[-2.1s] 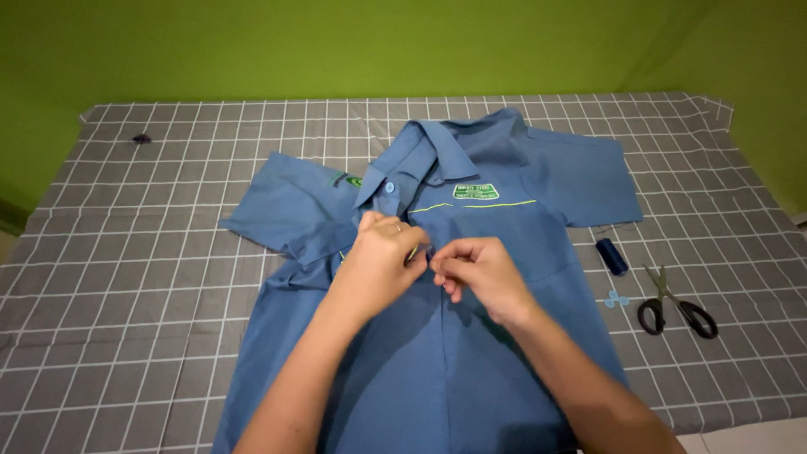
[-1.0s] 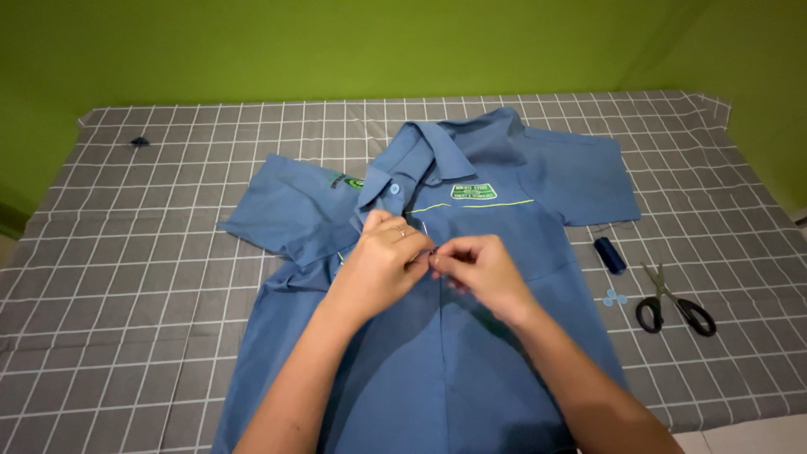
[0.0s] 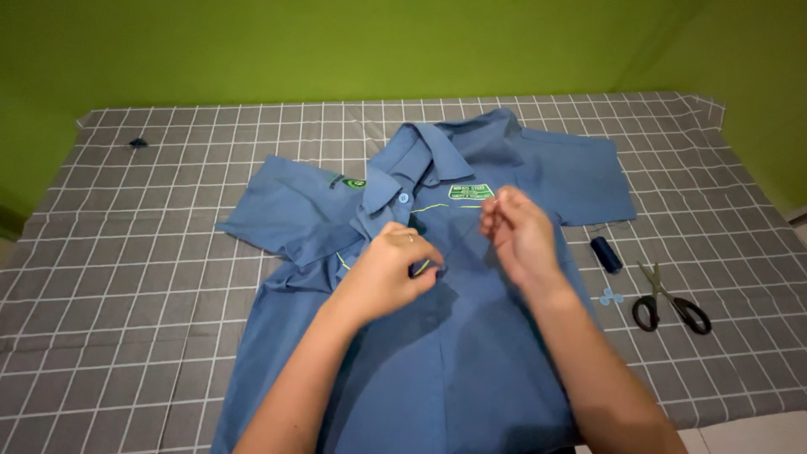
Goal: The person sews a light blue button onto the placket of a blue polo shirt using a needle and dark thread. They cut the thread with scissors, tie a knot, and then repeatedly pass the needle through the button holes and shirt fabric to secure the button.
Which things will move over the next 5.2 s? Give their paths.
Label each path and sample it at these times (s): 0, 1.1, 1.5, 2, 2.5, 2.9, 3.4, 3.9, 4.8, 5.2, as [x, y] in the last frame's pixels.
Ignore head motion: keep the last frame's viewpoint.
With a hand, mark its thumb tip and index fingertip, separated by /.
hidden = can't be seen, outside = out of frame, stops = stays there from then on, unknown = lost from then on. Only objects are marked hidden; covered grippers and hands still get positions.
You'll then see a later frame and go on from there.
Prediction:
needle with dark thread: [496, 197] [557, 186] [533, 182] [434, 276] [426, 261] [424, 259] [423, 260] [437, 251] [430, 258] [430, 259]
left hand: [434, 275]/[435, 262] [424, 264]/[425, 249] [422, 262]/[421, 248] [415, 266]/[414, 251] [410, 260]/[415, 246] [410, 258]/[413, 244] [409, 260]/[412, 247] [410, 263]/[413, 250] [416, 267]/[417, 258] [418, 268]/[420, 262]
right hand: [504, 193]/[499, 199] [560, 179]/[560, 173] [537, 180]/[531, 176] [439, 286]/[438, 283] [436, 267]/[434, 269] [432, 263]/[427, 262] [433, 264]/[428, 263] [443, 250]/[437, 249] [436, 261]/[430, 259] [431, 264]/[424, 263]

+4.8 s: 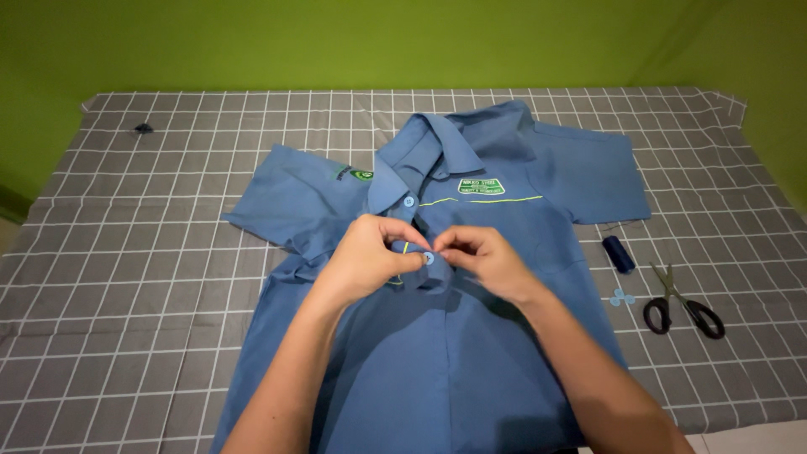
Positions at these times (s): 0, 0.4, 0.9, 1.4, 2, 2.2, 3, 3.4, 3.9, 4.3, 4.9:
light blue button: [429, 257] [429, 260] [429, 260] [430, 261] [425, 260] [428, 262] [427, 261] [423, 251] [425, 253] [429, 252] [421, 241]
needle with dark thread: [436, 252] [436, 253] [434, 255] [436, 257] [433, 255] [434, 257] [433, 253] [430, 246] [443, 239] [454, 233] [461, 333]
left hand: [422, 261]/[423, 252] [424, 262]/[426, 256] [425, 262]/[425, 255] [426, 262]/[428, 255] [421, 263]/[423, 255] [420, 265]/[424, 256] [419, 264]/[425, 256] [417, 256]/[419, 248] [417, 257]/[422, 246] [421, 255]/[425, 244] [415, 244]/[414, 232]
right hand: [442, 255]/[436, 253] [437, 258]/[429, 257] [435, 260]/[427, 258] [437, 263]/[429, 260] [442, 258]/[438, 254] [440, 265]/[433, 261] [440, 255]/[435, 250] [440, 252]/[439, 241] [430, 258]/[432, 252] [462, 235]/[457, 233] [469, 337]/[468, 341]

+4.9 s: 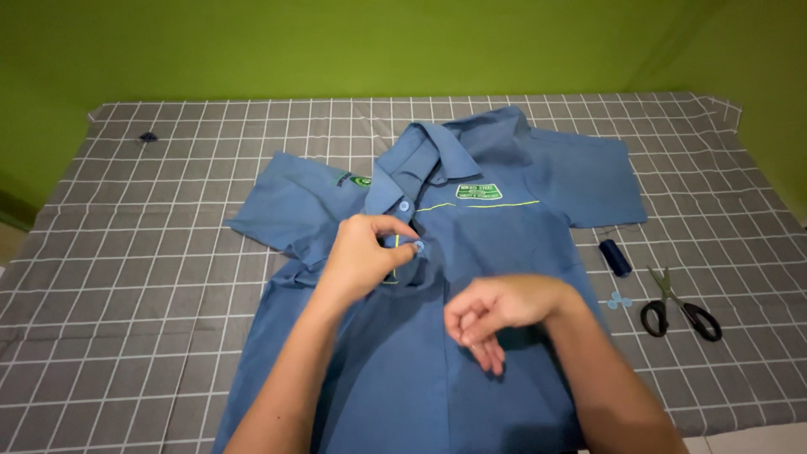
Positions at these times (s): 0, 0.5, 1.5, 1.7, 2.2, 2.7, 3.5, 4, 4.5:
light blue button: [419, 247] [402, 236] [425, 270] [428, 272] [427, 267] [426, 267] [428, 263] stops
needle with dark thread: [459, 338] [459, 383] [432, 280] [434, 281] [430, 271] stops
left hand: [413, 250]/[411, 238] [396, 238]/[395, 227] [414, 275]/[421, 264] [418, 276]/[422, 265] [418, 271]/[421, 260] [418, 268]/[417, 255] [420, 266]/[418, 250] [423, 266]/[420, 249] [427, 263]/[423, 251]
right hand: [466, 342]/[466, 345] [471, 390]/[474, 391] [438, 288]/[438, 287] [441, 289]/[440, 288] [434, 276]/[434, 274] [434, 275]/[434, 272] [442, 278]/[437, 283] stops

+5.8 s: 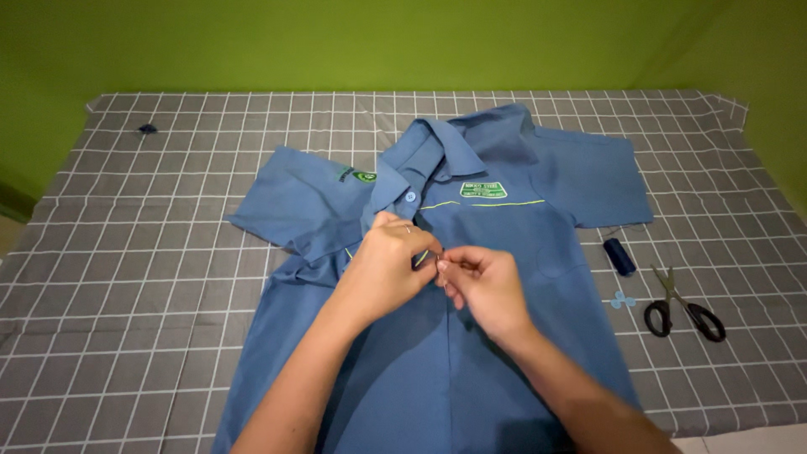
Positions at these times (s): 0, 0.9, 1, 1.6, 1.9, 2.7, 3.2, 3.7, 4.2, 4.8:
needle with dark thread: [439, 259] [439, 260] [440, 261] [441, 256] [442, 259] [452, 248] [469, 237] [500, 203] [524, 200] [529, 196]
left hand: [436, 264]/[434, 254] [432, 260]/[433, 246] [434, 262]/[435, 250] [434, 260]/[436, 249] [436, 263]/[437, 252] [441, 275]/[443, 264] [445, 278]/[450, 267] [435, 268]/[439, 253] stops
right hand: [441, 263]/[435, 265] [443, 268]/[440, 270] [448, 266]/[448, 265] [445, 263]/[442, 267] [446, 265]/[442, 266] [456, 239]/[449, 247] [476, 225]/[470, 237] [510, 201]/[500, 203] [536, 192]/[527, 192] [540, 191]/[529, 188]

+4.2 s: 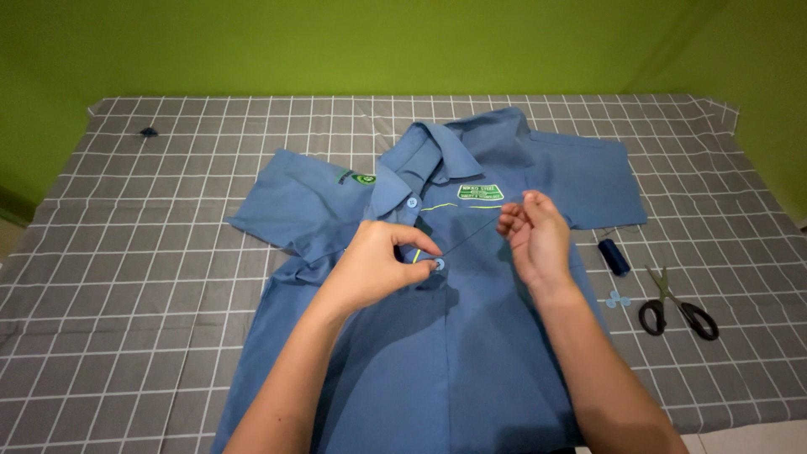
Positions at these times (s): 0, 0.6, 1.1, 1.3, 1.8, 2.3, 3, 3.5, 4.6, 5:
light blue button: [439, 264] [440, 265] [438, 268] [434, 276] [427, 280] [430, 279] [431, 276] stops
needle with dark thread: [521, 202] [526, 198] [530, 197] [547, 191] [551, 186] [563, 182] [500, 207] [439, 267] stops
left hand: [431, 266]/[435, 253] [431, 267]/[434, 254] [430, 271]/[435, 261] [427, 279]/[434, 270] [421, 286]/[424, 273] [422, 285]/[429, 272] [423, 281]/[428, 270] stops
right hand: [532, 194]/[523, 195] [536, 194]/[525, 191] [539, 191]/[525, 191] [544, 189]/[530, 190] [559, 176]/[548, 178] [573, 173]/[559, 174] [505, 206]/[494, 203] [448, 268]/[438, 261] [440, 266]/[437, 262] [439, 268]/[432, 264]

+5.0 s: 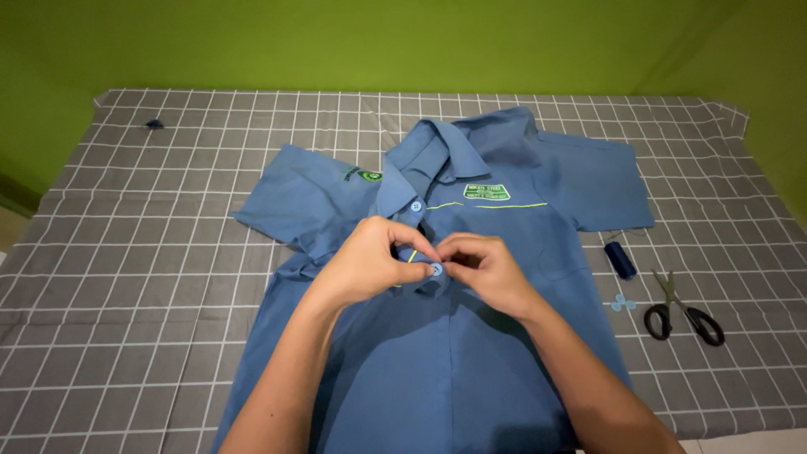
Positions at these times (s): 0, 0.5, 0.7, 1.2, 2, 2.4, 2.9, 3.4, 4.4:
needle with dark thread: [443, 262] [442, 261] [442, 260] [432, 264] [433, 261] [443, 258] [525, 233] [575, 244] [638, 247]
left hand: [428, 273]/[432, 263] [428, 272]/[432, 261] [427, 271]/[431, 260] [423, 263]/[427, 251] stops
right hand: [445, 267]/[438, 262] [446, 259]/[436, 250] [457, 251]/[444, 235] [439, 272]/[441, 253] [447, 280]/[438, 265] [459, 254]/[452, 251] [535, 227]/[526, 220] [604, 236]/[588, 232] [654, 241]/[645, 240]

